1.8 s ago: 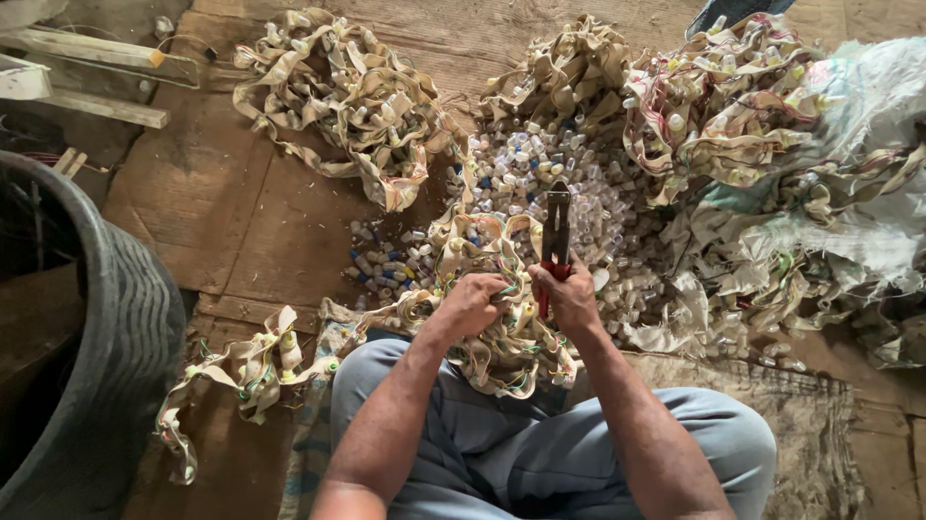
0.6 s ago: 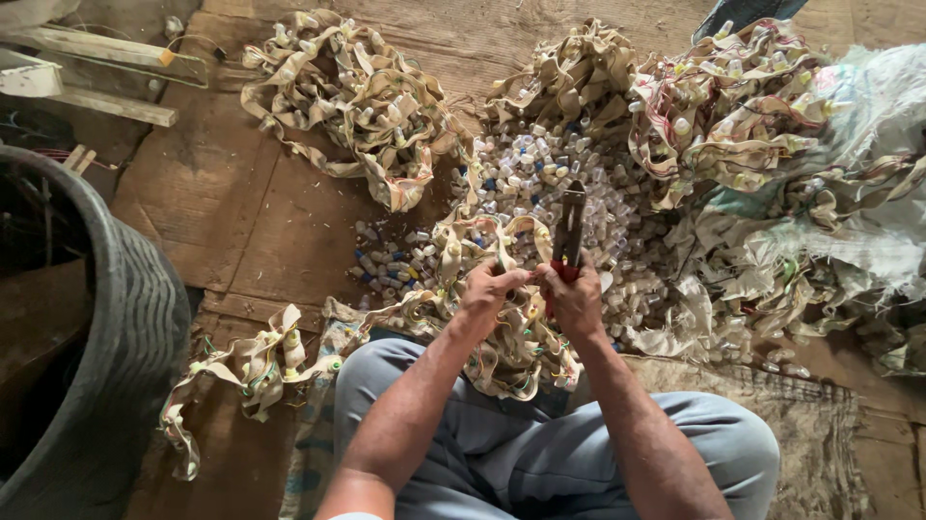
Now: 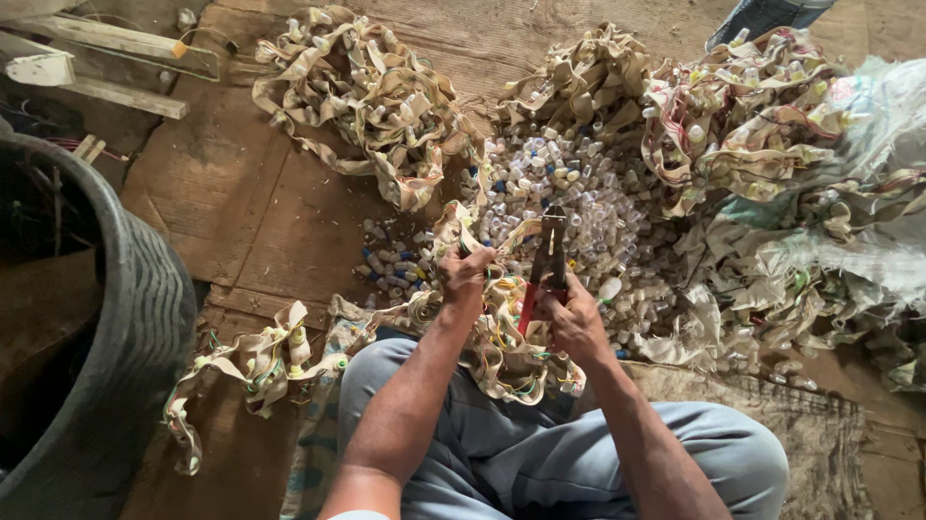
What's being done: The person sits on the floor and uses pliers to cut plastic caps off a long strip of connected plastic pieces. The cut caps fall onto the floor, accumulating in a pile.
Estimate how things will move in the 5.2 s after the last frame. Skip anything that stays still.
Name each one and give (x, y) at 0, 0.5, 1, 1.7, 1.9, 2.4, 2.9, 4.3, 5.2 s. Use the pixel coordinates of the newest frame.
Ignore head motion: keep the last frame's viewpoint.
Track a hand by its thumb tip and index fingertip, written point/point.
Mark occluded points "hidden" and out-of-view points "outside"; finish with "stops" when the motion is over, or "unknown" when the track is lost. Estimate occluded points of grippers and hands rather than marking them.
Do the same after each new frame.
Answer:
red-handled pliers: (548, 269) (592, 282) (521, 297) (521, 297) (523, 300) (521, 298) (555, 305) (579, 256) (545, 280)
left hand: (492, 249)/(485, 254) (484, 244)/(477, 248) (478, 237)/(468, 247) (492, 247)/(480, 248) (486, 256)/(477, 249) (487, 252)/(480, 248) (477, 263)/(482, 260) (522, 286)/(517, 280) (496, 249)/(499, 246)
right hand: (540, 289)/(540, 282) (571, 294)/(572, 301) (537, 343)/(529, 339) (538, 348)/(529, 341) (552, 344)/(547, 341) (536, 334)/(536, 341) (539, 301)/(542, 325) (555, 274)/(562, 267) (542, 299)/(537, 282)

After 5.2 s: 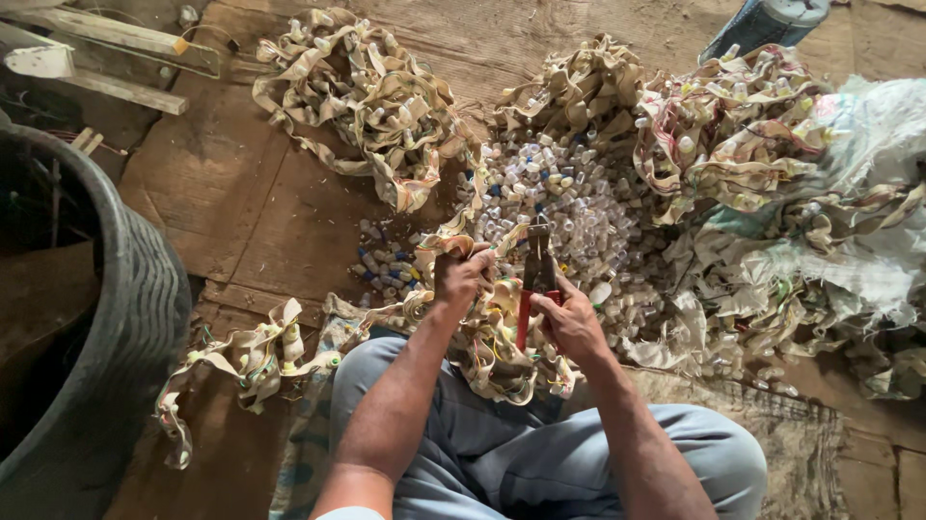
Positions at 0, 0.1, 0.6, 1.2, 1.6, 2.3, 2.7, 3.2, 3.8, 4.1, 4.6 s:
red-handled pliers: (540, 280) (537, 284) (522, 289) (522, 292) (522, 287) (565, 269) (585, 261) (581, 259) (563, 283) (546, 281) (549, 286)
long beige strip with plastic caps: (496, 326) (495, 326) (495, 330) (495, 331) (493, 330) (509, 338) (515, 334) (513, 333) (511, 330) (501, 330) (495, 331)
left hand: (492, 249)/(496, 246) (489, 248)/(491, 244) (494, 246)/(492, 243) (494, 252)/(492, 251) (497, 249)/(496, 246) (507, 334)/(513, 332) (540, 305)/(538, 305) (533, 279)/(533, 279) (508, 265)/(504, 277) (496, 250)/(493, 261) (493, 244)/(498, 248)
right hand: (536, 299)/(532, 282) (533, 304)/(529, 294) (530, 320)/(521, 287) (531, 326)/(523, 288) (520, 313)/(515, 316) (541, 289)/(540, 272) (559, 281)/(569, 267) (551, 279)/(566, 272) (548, 281)/(551, 281) (530, 289)/(529, 283) (554, 303)/(542, 277)

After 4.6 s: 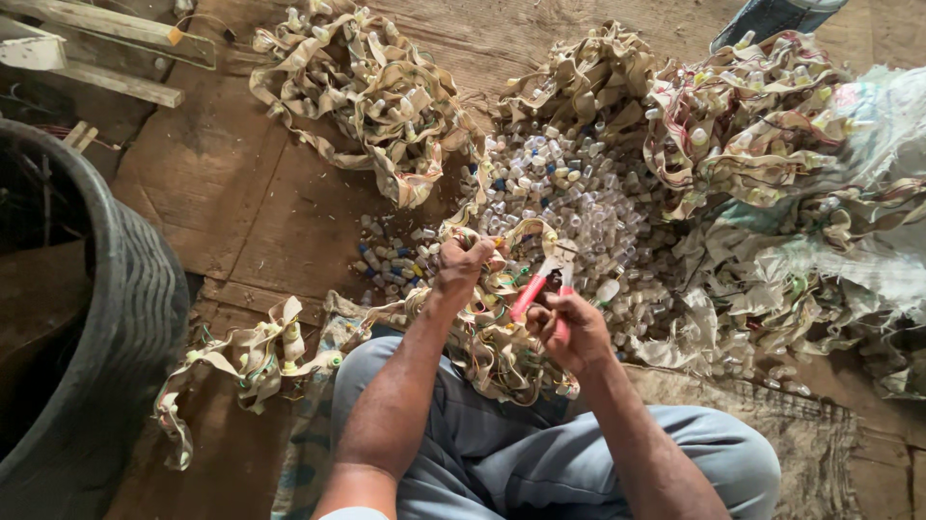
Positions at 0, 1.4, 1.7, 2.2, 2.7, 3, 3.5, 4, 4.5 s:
red-handled pliers: (550, 283) (527, 297) (528, 292) (564, 273) (555, 278) (591, 262) (605, 241) (578, 247) (561, 254)
long beige strip with plastic caps: (495, 328) (493, 325) (495, 324) (498, 324) (507, 328) (523, 323) (535, 310) (531, 327) (518, 323)
left hand: (492, 239)/(497, 244) (484, 254)/(482, 258) (488, 252)/(487, 252) (487, 266)/(497, 255) (516, 313)/(516, 318) (538, 345)/(534, 346) (557, 297)/(561, 269) (524, 261)/(531, 270) (522, 272)/(507, 256)
right hand: (555, 300)/(542, 274) (553, 340)/(532, 299) (529, 326)/(532, 326) (549, 286)/(552, 302) (546, 292)/(534, 292) (571, 280)/(562, 282) (572, 265)/(588, 253) (548, 269)/(563, 256) (538, 279)/(550, 266)

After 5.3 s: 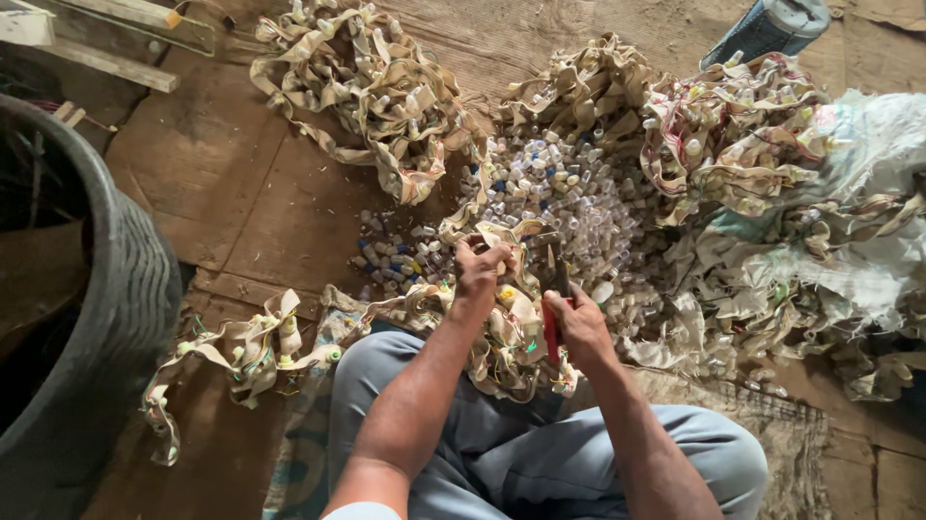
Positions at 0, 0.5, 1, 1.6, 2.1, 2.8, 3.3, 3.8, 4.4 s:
red-handled pliers: (557, 293) (572, 282) (553, 291) (531, 294) (530, 301) (526, 295) (558, 291) (584, 259) (585, 263)
left hand: (508, 249)/(488, 239) (496, 243)/(478, 232) (502, 245)/(485, 235) (504, 242)/(485, 231) (499, 251)/(485, 239) (502, 248)/(487, 236) (494, 253)/(493, 238) (523, 289)/(536, 279) (516, 273)/(523, 280)
right hand: (550, 293)/(546, 295) (579, 292)/(571, 286) (558, 334)/(543, 311) (540, 337)/(530, 314) (539, 338)/(531, 314) (520, 313)/(515, 324) (545, 301)/(545, 314) (552, 277)/(561, 278) (560, 277)/(571, 267)

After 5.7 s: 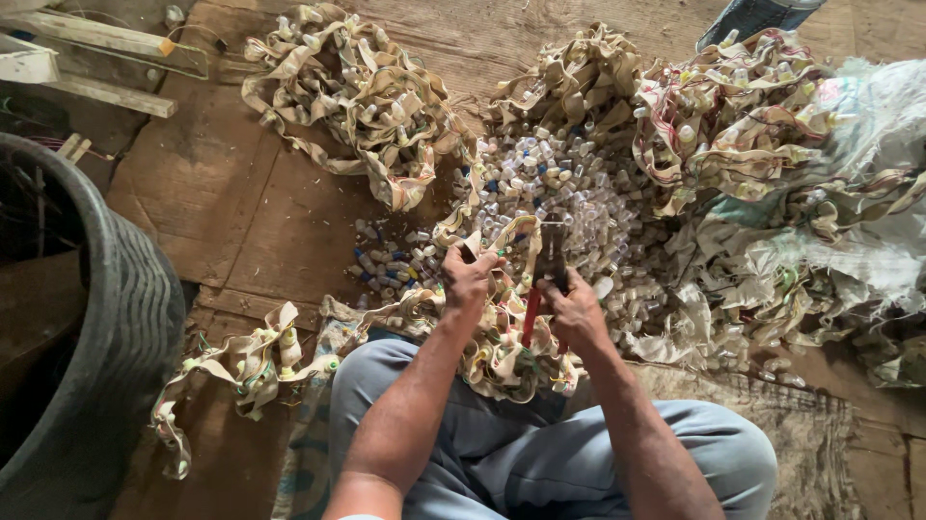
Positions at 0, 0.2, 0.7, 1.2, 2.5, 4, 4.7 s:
red-handled pliers: (547, 272) (566, 273) (585, 268) (533, 285) (526, 285) (524, 286) (528, 294)
left hand: (494, 253)/(482, 247) (493, 252)/(482, 248) (483, 244)/(475, 237) (472, 237)/(468, 233) (480, 241)/(474, 237) (478, 241)/(472, 237) (484, 246)/(472, 233)
right hand: (539, 278)/(536, 274) (566, 275)/(558, 274) (576, 290)/(562, 276) (555, 328)/(543, 319) (548, 331)/(541, 330) stops

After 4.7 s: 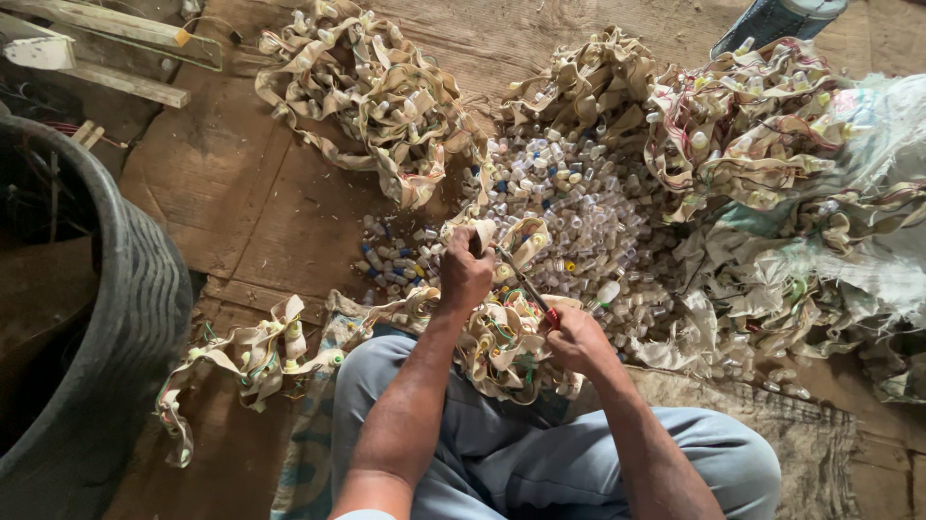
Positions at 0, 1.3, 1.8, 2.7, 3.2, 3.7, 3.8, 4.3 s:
red-handled pliers: (534, 296) (554, 267) (571, 257) (606, 253) (574, 261) (555, 272) (542, 284) (525, 288)
left hand: (491, 247)/(480, 233) (470, 250)/(476, 253) (518, 274)/(505, 293) (525, 289)/(535, 266) (525, 266)/(529, 265) (499, 239)/(501, 243) stops
right hand: (553, 335)/(545, 328) (549, 282)/(540, 274) (544, 274)/(550, 269) (576, 265)/(585, 259) (559, 271)/(562, 267) (546, 291)/(544, 291) (540, 304)/(538, 302) (529, 323)/(537, 320)

